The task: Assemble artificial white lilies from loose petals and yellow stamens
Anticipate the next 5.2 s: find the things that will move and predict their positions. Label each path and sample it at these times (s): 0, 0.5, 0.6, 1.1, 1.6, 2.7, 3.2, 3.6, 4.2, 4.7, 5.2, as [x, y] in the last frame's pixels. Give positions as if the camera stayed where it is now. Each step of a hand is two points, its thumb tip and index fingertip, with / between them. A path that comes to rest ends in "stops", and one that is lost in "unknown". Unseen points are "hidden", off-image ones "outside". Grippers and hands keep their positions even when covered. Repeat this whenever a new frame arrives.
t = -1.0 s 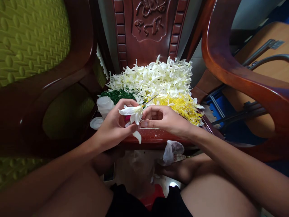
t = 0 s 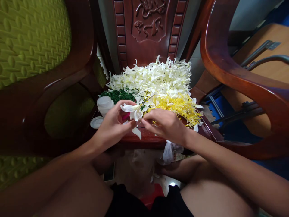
white artificial lily on wire stem: [135, 110] [136, 110] [135, 107] [134, 101] [133, 110] [134, 112] [137, 115] [135, 115] [139, 114] [148, 114] [142, 110]
white petal piece: [137, 130] [141, 128] [142, 124] [154, 119] [166, 100] hidden hidden hidden hidden hidden hidden
left hand: [144, 121]/[136, 107] [145, 119]/[138, 106] [143, 115]/[136, 104] [134, 105]/[134, 99] [136, 112]/[127, 100] [137, 115]/[124, 103] [140, 115]/[127, 108] [142, 121]/[126, 110] [145, 122]/[128, 110] [155, 116]/[151, 105] [150, 103]/[143, 101]
right hand: [142, 122]/[144, 124] [143, 119]/[145, 119] [145, 117]/[147, 118] [160, 114]/[161, 105] [173, 103]/[176, 98] [146, 119]/[148, 110] [145, 121]/[148, 118] [142, 123]/[147, 116] [147, 118]/[149, 118] [152, 115]/[152, 112] [151, 118]/[148, 115]

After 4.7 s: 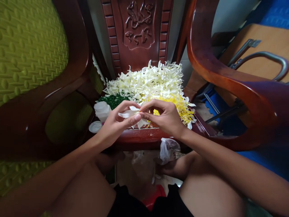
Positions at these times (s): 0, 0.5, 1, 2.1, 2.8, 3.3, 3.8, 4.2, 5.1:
white artificial lily on wire stem: [135, 115] [130, 111] [127, 125] [148, 103] [140, 107] [140, 103] [137, 103] [128, 108] [131, 107]
left hand: [140, 116]/[138, 107] [135, 105]/[131, 104] [133, 116]/[127, 116] [152, 97]/[147, 100] [141, 100]/[139, 103] [141, 99]/[137, 100] [138, 103]/[131, 93] [126, 104]/[122, 91] [128, 102]/[124, 98]
right hand: [137, 115]/[139, 113] [139, 118]/[136, 115] [144, 133]/[137, 135] [158, 107]/[155, 107] [154, 117]/[149, 118] [157, 101]/[153, 114] [160, 93]/[161, 90] [159, 90]/[160, 88] [170, 89]/[169, 89]

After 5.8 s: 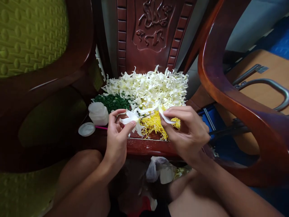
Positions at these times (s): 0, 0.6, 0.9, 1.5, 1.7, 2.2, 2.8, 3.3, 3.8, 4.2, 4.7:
white artificial lily on wire stem: [133, 119] [131, 118] [129, 116] [136, 123] [137, 123] [136, 125] [140, 133] [136, 132] [134, 129] [133, 131] [140, 133]
white petal piece: [158, 111] [148, 116] [139, 127] [147, 133] [147, 135] [141, 140] hidden hidden hidden hidden hidden
left hand: [136, 119]/[125, 111] [134, 119]/[122, 112] [132, 122]/[119, 111] [141, 129]/[128, 113] [141, 129]/[129, 114] [140, 131]/[129, 114] [135, 119]/[137, 116] [129, 117]/[133, 115] [126, 114]/[129, 114] [118, 113]/[128, 116] [131, 119]/[135, 122]
right hand: [162, 117]/[162, 116] [154, 125]/[152, 126] [142, 133]/[140, 131] [147, 127]/[147, 125] [147, 128]/[148, 127] [142, 134]/[145, 135] [154, 145]/[158, 128] [149, 129]/[151, 125] [149, 131]/[154, 130] [146, 138]/[149, 132] [147, 139]/[149, 137]

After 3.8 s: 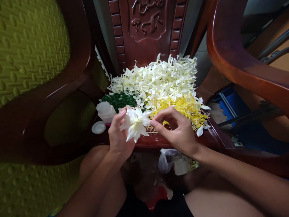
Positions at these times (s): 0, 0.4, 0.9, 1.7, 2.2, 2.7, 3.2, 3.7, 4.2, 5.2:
white artificial lily on wire stem: [137, 123] [136, 125] [142, 126] [143, 125] [147, 125] [143, 125] [142, 124] [155, 128] [151, 126] [145, 121]
left hand: [126, 109]/[131, 109] [120, 109]/[130, 111] [131, 113]/[136, 116] [139, 117]/[137, 125] [147, 116]/[148, 117] [147, 120]/[144, 120] [146, 122]/[141, 116] [154, 119]/[153, 118] [151, 119]/[145, 124] [138, 111]/[140, 114]
right hand: [152, 123]/[156, 122] [149, 130]/[151, 124] [150, 131]/[151, 129] [149, 130]/[153, 132] [153, 129]/[155, 128] [166, 128]/[164, 124] [157, 121]/[159, 108] [157, 118]/[160, 109] [154, 117]/[157, 113] [153, 122]/[153, 123]

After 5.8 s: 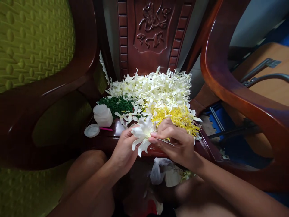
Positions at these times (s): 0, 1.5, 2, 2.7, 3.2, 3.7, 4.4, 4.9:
white artificial lily on wire stem: [144, 135] [127, 130] [126, 125] [125, 119] [126, 121] [137, 130] [129, 130] [131, 130]
pink-handled glue applicator: [106, 129] [106, 129] [119, 126] [155, 116] [165, 104] [102, 131] [105, 131] [105, 131]
left hand: [152, 135]/[148, 134] [123, 139]/[130, 145] unknown
right hand: [149, 140]/[153, 141] [109, 133]/[107, 131] unknown

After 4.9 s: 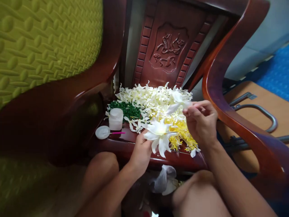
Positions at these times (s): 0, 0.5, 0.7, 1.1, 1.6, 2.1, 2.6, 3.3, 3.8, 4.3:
white artificial lily on wire stem: [159, 135] [159, 132] [160, 131] [161, 134] [164, 136] [163, 136] [165, 138] [166, 136] stops
white petal piece: [178, 102] [175, 136] [168, 139] hidden hidden hidden hidden hidden hidden hidden
left hand: [163, 136]/[160, 135] [165, 136]/[161, 135] [166, 135]/[161, 136] [166, 134]/[161, 138] [167, 135]/[164, 140] [165, 140]/[161, 141] [171, 138]/[164, 134] [161, 123]/[162, 122] [161, 127]/[158, 128] [158, 124]/[153, 123]
right hand: [188, 107]/[192, 108] [187, 130]/[186, 127] [179, 132]/[179, 129] [172, 134]/[173, 130] [171, 135]/[172, 133] [171, 137]/[172, 134] [173, 141]/[177, 139] [170, 141]/[170, 142] stops

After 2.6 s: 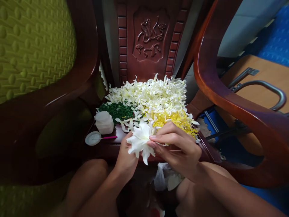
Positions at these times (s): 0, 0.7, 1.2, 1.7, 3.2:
white artificial lily on wire stem: [142, 140] [145, 137] [144, 137] [144, 137] [153, 128]
left hand: [152, 139]/[146, 134] [136, 124]/[141, 121] [140, 128]/[137, 129] [135, 125]/[132, 124] [142, 133]/[145, 128]
right hand: [149, 143]/[149, 142] [151, 142]/[149, 143] [148, 145]/[146, 145] [151, 143]/[147, 144] [157, 127]/[159, 128]

